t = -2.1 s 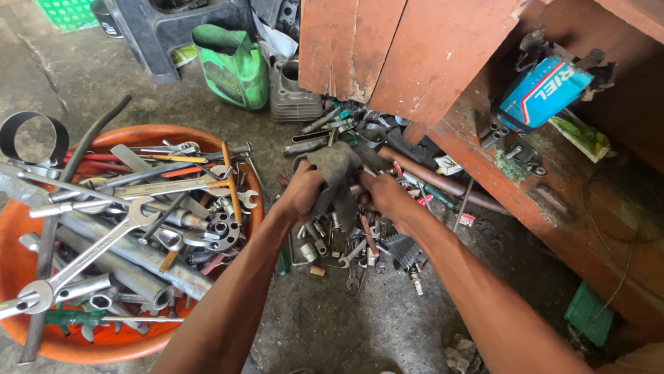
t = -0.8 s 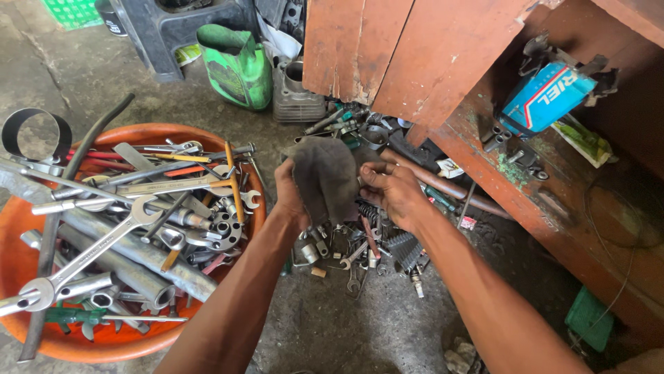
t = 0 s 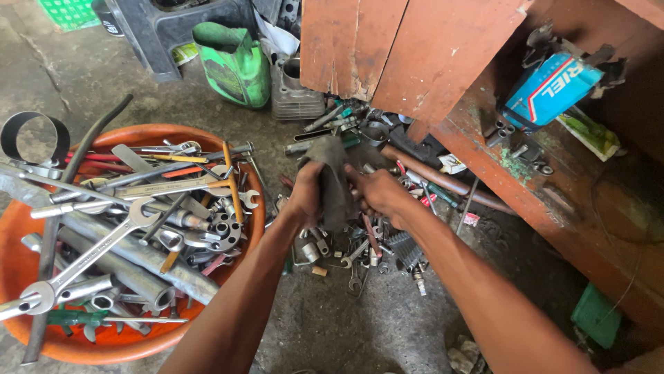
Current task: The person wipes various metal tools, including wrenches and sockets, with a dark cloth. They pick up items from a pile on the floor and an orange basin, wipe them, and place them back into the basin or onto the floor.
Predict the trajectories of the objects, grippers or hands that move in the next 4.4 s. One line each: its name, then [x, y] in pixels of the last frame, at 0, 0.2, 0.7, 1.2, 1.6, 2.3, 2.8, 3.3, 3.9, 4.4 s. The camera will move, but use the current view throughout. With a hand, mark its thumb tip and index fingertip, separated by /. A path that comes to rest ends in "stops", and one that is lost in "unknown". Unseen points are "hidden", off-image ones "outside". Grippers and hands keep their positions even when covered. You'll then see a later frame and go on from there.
dark cloth: [331, 179] [320, 179] [309, 198] [313, 173] [287, 180] [319, 198] [332, 200] [331, 204] [323, 189] [329, 196]
slim chrome socket: hidden hidden hidden hidden hidden [364, 188] [358, 184] [341, 186] hidden hidden
left hand: [320, 166]/[347, 178] [303, 158]/[330, 159] [295, 172]/[320, 172] [300, 164]/[311, 157] [271, 146]/[291, 151] [314, 172]/[333, 181] [346, 195]/[356, 197] [336, 178]/[349, 185] [317, 171]/[330, 179] [326, 171]/[341, 168]
right hand: [348, 170]/[349, 197] [348, 163]/[355, 193] [295, 128]/[300, 137] [344, 221]/[346, 215] [344, 228]/[339, 212] [370, 177]/[369, 191] [367, 178]/[367, 178] [356, 197]/[353, 188] [484, 174]/[474, 171] [454, 176]/[458, 176]

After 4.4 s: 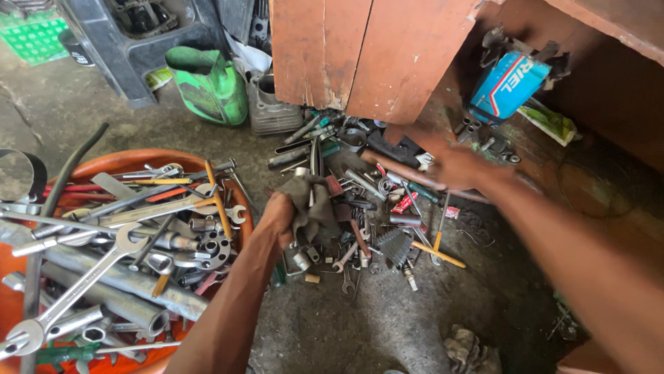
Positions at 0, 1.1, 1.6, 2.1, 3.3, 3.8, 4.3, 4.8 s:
dark cloth: [312, 208] [351, 205] [330, 204] [322, 199] [318, 190] [331, 182] [310, 190] [300, 189]
slim chrome socket: hidden hidden [328, 191] hidden [348, 185] [352, 177] [341, 188] [359, 173]
left hand: [307, 183]/[322, 179] [338, 184]/[363, 194] [318, 189]/[328, 178] [314, 181]/[321, 181] [308, 171]/[323, 168] [335, 180]/[335, 164] [300, 182]/[309, 169] [269, 171]/[298, 160]
right hand: [432, 177]/[436, 177] [376, 159]/[377, 180] [369, 178]/[372, 168] [325, 190]/[325, 176] [353, 188]/[348, 183] [356, 176]/[366, 201] [348, 184]/[343, 195] [365, 176]/[355, 158]

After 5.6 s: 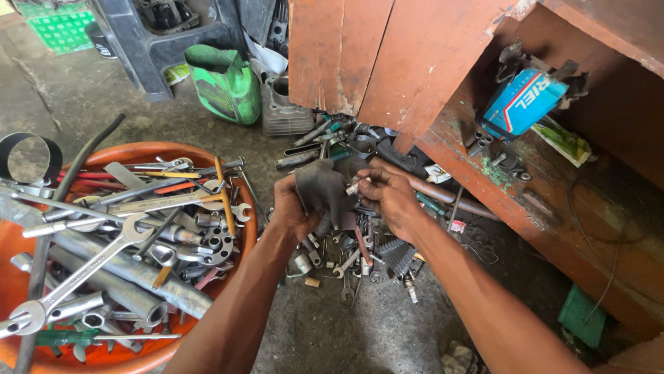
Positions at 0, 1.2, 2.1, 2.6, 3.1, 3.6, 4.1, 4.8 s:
dark cloth: [323, 191] [308, 198] [297, 193] [290, 187] [282, 187] [319, 223] [324, 195] [322, 211]
slim chrome socket: [355, 188] [339, 185] hidden hidden hidden [245, 243] stops
small chrome socket: hidden hidden hidden hidden hidden [352, 179] [344, 183] [332, 187]
left hand: [306, 171]/[327, 162] [287, 175]/[311, 176] [273, 168]/[296, 168] [270, 162]/[286, 159] [252, 155]/[273, 150] [342, 213]/[350, 199] [321, 201]/[330, 184] [315, 195]/[325, 191]
right hand: [363, 184]/[359, 176] [347, 188]/[345, 199] [332, 252]/[332, 243] [329, 278]/[335, 265] [346, 235]/[350, 233] [360, 178]/[359, 185] [362, 202]/[358, 202] [339, 190]/[336, 186]

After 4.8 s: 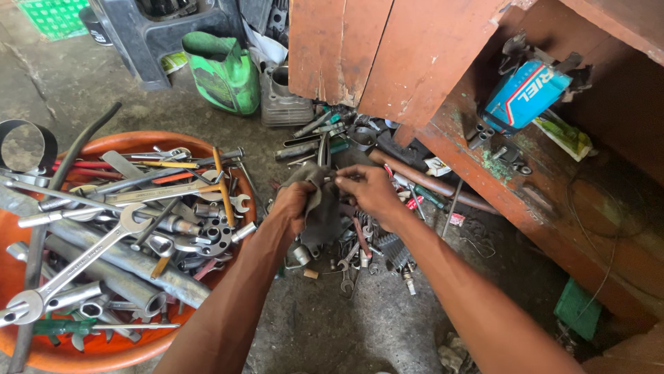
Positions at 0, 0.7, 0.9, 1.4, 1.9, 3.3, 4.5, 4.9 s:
dark cloth: [321, 203] [316, 200] [311, 202] [308, 203] [307, 201] [329, 197] [327, 191] [336, 196]
slim chrome socket: [364, 258] [364, 258] [364, 258] [364, 258] [363, 259] hidden [353, 187] [359, 188]
left hand: [313, 186]/[323, 182] [311, 169]/[320, 171] [298, 176]/[314, 174] [295, 178]/[309, 176] [301, 168]/[316, 176] [324, 168]/[334, 176] [334, 189]/[338, 179] [336, 197]/[341, 175]
right hand: [338, 181]/[335, 177] [340, 170]/[331, 178] [339, 156]/[329, 168] [330, 188]/[337, 186] [369, 271]/[365, 245] [351, 194]/[342, 185] [354, 201]/[354, 180] [355, 195]/[356, 177]

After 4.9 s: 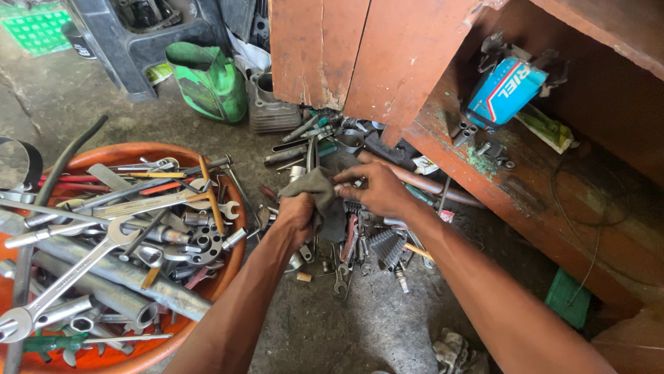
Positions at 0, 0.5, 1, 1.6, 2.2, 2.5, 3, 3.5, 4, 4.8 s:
dark cloth: [320, 197] [312, 196] [311, 197] [314, 182] [293, 197] [295, 193] [299, 192] [306, 189] [285, 200] [252, 184]
slim chrome socket: [338, 188] [354, 173] [340, 186] [346, 178] [353, 170] [350, 170] [326, 179] [332, 177] [318, 192] hidden
left hand: [320, 199]/[324, 177] [296, 179]/[309, 174] [301, 173]/[316, 172] [316, 177]/[318, 163] [261, 164]/[287, 158] [266, 166]/[293, 154] [274, 167]/[295, 159] [298, 176]/[316, 172] [244, 163]/[280, 162] [218, 158]/[234, 148]
right hand: [337, 195]/[337, 178] [351, 184]/[356, 174] [343, 196]/[340, 179] [341, 173]/[345, 196] [361, 159]/[351, 167] [359, 164]/[341, 159] [332, 178]/[328, 174] [331, 181]/[337, 201] [322, 178]/[329, 199] [297, 239]/[296, 229]

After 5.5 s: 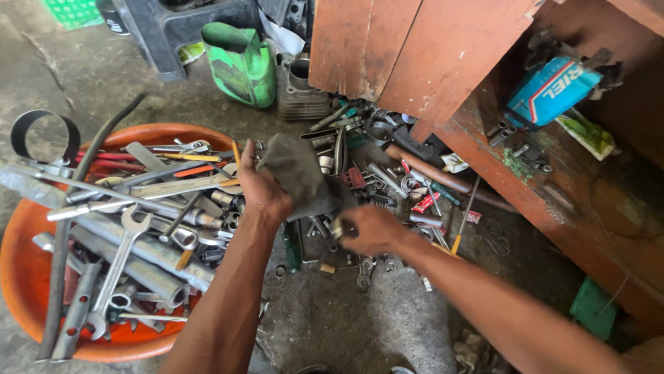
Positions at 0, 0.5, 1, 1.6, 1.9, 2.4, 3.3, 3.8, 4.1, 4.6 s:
dark cloth: [299, 175] [352, 198] [384, 207] [387, 204] [390, 200] [383, 208] [379, 189] [376, 190] [384, 187] [381, 196]
wide chrome socket: [340, 229] [352, 180] [368, 187] hidden hidden hidden hidden hidden hidden hidden
left hand: [250, 141]/[291, 137] [312, 146]/[362, 155] [356, 150]/[393, 168] [378, 190]/[395, 188] [384, 183]/[383, 186] [379, 205]/[385, 203] [379, 194]/[381, 189] [376, 197]/[367, 196] [381, 192]/[383, 191] [379, 189]/[381, 190]
right hand: [344, 240]/[340, 225] [390, 179]/[391, 151] [401, 186]/[391, 184] [395, 197]/[389, 187] [397, 181]/[390, 170] [388, 171]/[389, 174] [381, 170]/[376, 170] [378, 175]/[374, 173] [386, 164]/[385, 163] [381, 166]/[381, 167]

